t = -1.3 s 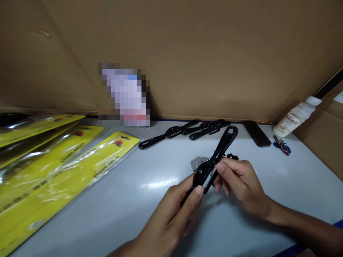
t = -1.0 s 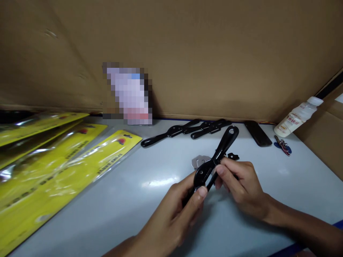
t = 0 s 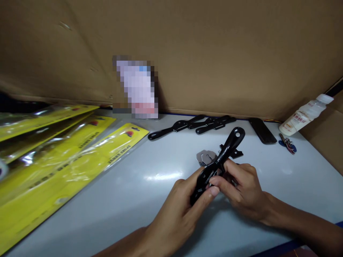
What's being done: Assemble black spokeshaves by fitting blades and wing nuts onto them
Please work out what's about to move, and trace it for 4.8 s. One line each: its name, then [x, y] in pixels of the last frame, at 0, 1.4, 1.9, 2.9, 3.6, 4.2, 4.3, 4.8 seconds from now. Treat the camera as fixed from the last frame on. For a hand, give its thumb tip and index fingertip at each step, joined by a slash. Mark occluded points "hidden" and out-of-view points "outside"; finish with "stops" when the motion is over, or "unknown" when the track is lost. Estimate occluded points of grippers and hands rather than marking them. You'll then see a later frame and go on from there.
black spokeshave body: [210, 176] [215, 177] [215, 176] [215, 177] [198, 156] [200, 153] [201, 155] [209, 168]
slotted steel blade: hidden hidden hidden hidden [226, 170] [226, 167] [227, 170] [220, 182]
left hand: [218, 184]/[219, 190] [219, 180]/[213, 200] [217, 180]/[214, 197] [217, 181]/[211, 202] [206, 160]/[192, 177] [204, 153]/[204, 165] [205, 155]/[205, 168] [210, 163]/[210, 181]
right hand: [209, 175]/[230, 187] [213, 175]/[232, 192] [213, 174]/[232, 192] [213, 176]/[233, 192] [249, 132]/[248, 139] [221, 174]/[229, 166] [224, 171]/[231, 168] [222, 173]/[228, 173]

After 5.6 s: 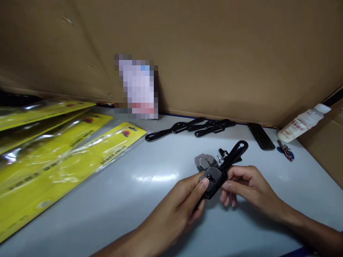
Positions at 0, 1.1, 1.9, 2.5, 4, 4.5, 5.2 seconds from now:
black spokeshave body: [214, 183] [205, 171] [212, 177] [215, 187] [214, 180] [213, 180] [206, 173]
slotted steel blade: [211, 178] [206, 167] [208, 175] hidden hidden hidden hidden
black cap plate: hidden [236, 158] [234, 177] [214, 184] [212, 177] [212, 177] [203, 170]
left hand: [218, 182]/[220, 195] [207, 171]/[196, 192] [215, 177]/[202, 195] [221, 184]/[210, 201] [214, 179]/[209, 199] [216, 178]/[205, 200] [207, 172]/[199, 192]
right hand: [220, 184]/[228, 194] [236, 160]/[235, 153] [235, 170]/[237, 174] [217, 177]/[215, 180] [218, 186]/[227, 195] [218, 183]/[223, 194] [240, 158]/[246, 168]

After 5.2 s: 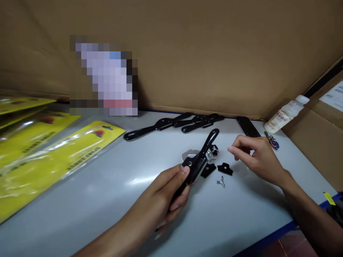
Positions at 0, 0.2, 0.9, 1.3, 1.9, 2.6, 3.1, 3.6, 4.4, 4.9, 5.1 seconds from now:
black spokeshave body: [194, 168] [196, 167] [197, 168] [198, 170] [207, 186] [207, 185] [208, 183] [207, 185] [209, 182] stops
black cap plate: [191, 165] [193, 165] [194, 165] [196, 167] [207, 183] [206, 182] hidden hidden [209, 180] stops
silver wing nut: [221, 182] [221, 182] [222, 181] [223, 186] [204, 178] [201, 179] [203, 179] [202, 182] [204, 185] [203, 183] [206, 181]
left hand: [195, 166]/[188, 188] [194, 166]/[187, 187] [197, 166]/[188, 188] [202, 169]/[186, 191] [208, 181]/[195, 200] [209, 183]/[203, 188] [209, 185]/[213, 175] [201, 184]/[211, 179] [206, 185]/[212, 175] [207, 189]/[211, 177] [206, 188]/[210, 176]
right hand: [228, 150]/[234, 160] [228, 163]/[231, 163] [221, 185]/[220, 184] [221, 189]/[223, 190] [205, 173]/[208, 179] [205, 175]/[205, 181] [206, 174]/[208, 178] [203, 173]/[208, 179] [206, 175]/[209, 179] [206, 176]/[208, 179] [209, 171]/[211, 176]

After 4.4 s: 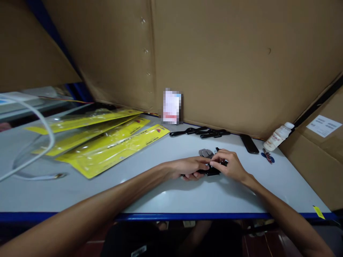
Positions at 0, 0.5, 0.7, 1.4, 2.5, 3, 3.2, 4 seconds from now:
left hand: [210, 169]/[215, 168] [210, 172]/[214, 169] [210, 171]/[213, 169] [211, 171]/[213, 169] [208, 169]/[206, 170] [208, 164]/[211, 170] stops

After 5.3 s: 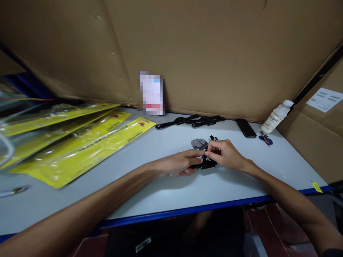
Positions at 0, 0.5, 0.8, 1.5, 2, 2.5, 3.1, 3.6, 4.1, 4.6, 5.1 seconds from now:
silver wing nut: [207, 158] [207, 158] [206, 158] [205, 158] [207, 159] [205, 160] [208, 157] [210, 156] [215, 152] [211, 154] [210, 155]
left hand: [204, 161]/[209, 159] [204, 163]/[209, 161] [204, 163]/[209, 161] [205, 162]/[211, 161] [203, 162]/[210, 158] [203, 162]/[209, 163] [203, 163]/[208, 162] [203, 163]/[208, 161] [204, 160]/[206, 162] stops
right hand: [207, 153]/[212, 157] [204, 153]/[210, 157] [206, 153]/[211, 158] [204, 161]/[205, 156] [208, 160]/[206, 152] [204, 164]/[204, 163] [209, 161]/[210, 161] [206, 151]/[209, 153] [212, 147]/[211, 150] [209, 149]/[208, 152] [209, 148]/[208, 151]

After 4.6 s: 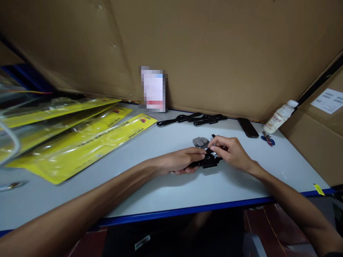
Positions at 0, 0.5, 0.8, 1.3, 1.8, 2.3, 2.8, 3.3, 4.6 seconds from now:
right hand: [211, 148]/[210, 151] [212, 147]/[210, 150] [211, 146]/[209, 150] [210, 148]/[206, 152] [208, 151]/[202, 154] [208, 151]/[202, 154] [209, 152]/[203, 156] [212, 151]/[204, 154] [212, 154]/[205, 152]

